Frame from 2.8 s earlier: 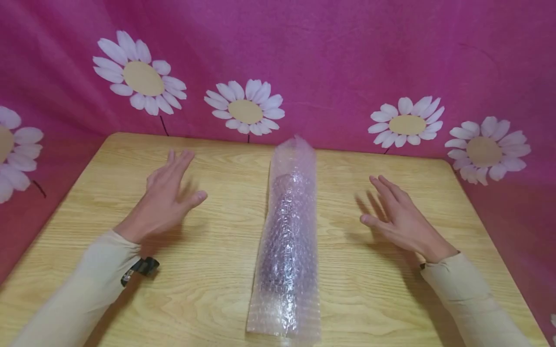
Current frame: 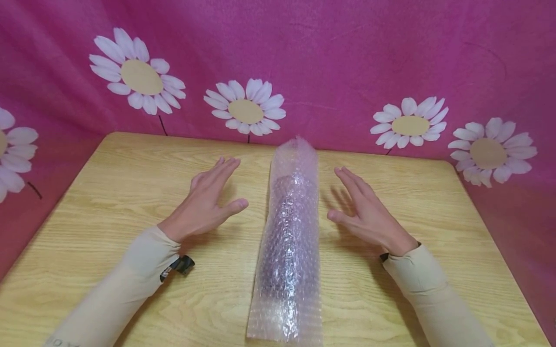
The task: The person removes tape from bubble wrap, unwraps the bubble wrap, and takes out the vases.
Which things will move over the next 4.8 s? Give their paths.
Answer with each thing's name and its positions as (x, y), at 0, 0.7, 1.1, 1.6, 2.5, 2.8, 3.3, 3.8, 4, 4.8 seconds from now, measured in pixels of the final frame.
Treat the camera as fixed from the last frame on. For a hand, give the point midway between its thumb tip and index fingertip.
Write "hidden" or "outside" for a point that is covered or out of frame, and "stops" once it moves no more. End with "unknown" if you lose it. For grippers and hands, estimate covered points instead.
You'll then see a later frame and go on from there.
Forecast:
left hand: (249, 180) (263, 183) (269, 186) (276, 186) (283, 184) (287, 184) (294, 183) (296, 186) stops

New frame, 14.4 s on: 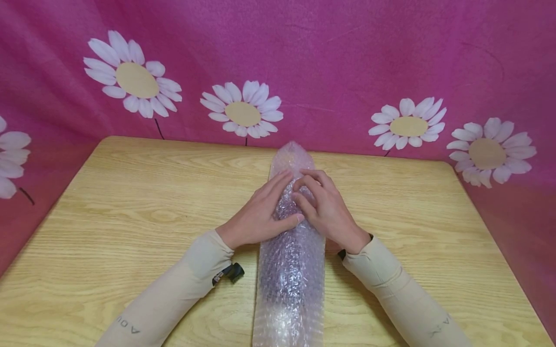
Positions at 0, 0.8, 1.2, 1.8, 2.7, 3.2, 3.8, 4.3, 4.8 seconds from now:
right hand: (298, 193) (298, 193) (298, 194) (300, 191) (301, 187) (298, 189) (298, 199) (297, 214) (297, 225)

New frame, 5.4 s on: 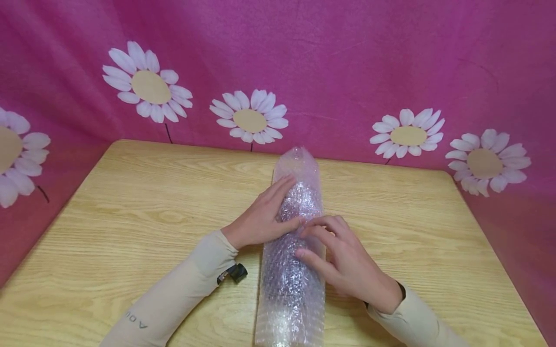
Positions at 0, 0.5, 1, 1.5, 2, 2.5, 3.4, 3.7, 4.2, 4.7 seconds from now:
right hand: (300, 242) (301, 248) (301, 252) (301, 255) (301, 254) (301, 254) (304, 255) stops

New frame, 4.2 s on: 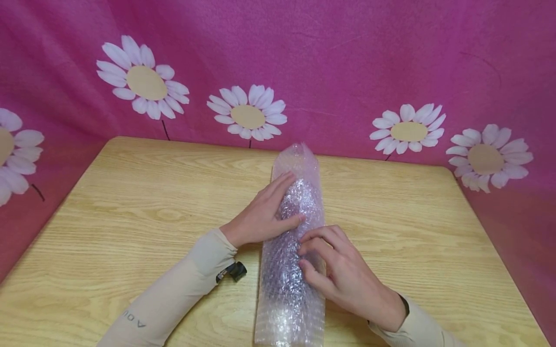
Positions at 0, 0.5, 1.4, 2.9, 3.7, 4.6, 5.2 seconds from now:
right hand: (304, 255) (305, 255) (302, 254) (306, 258) (304, 263) (305, 267) (304, 268)

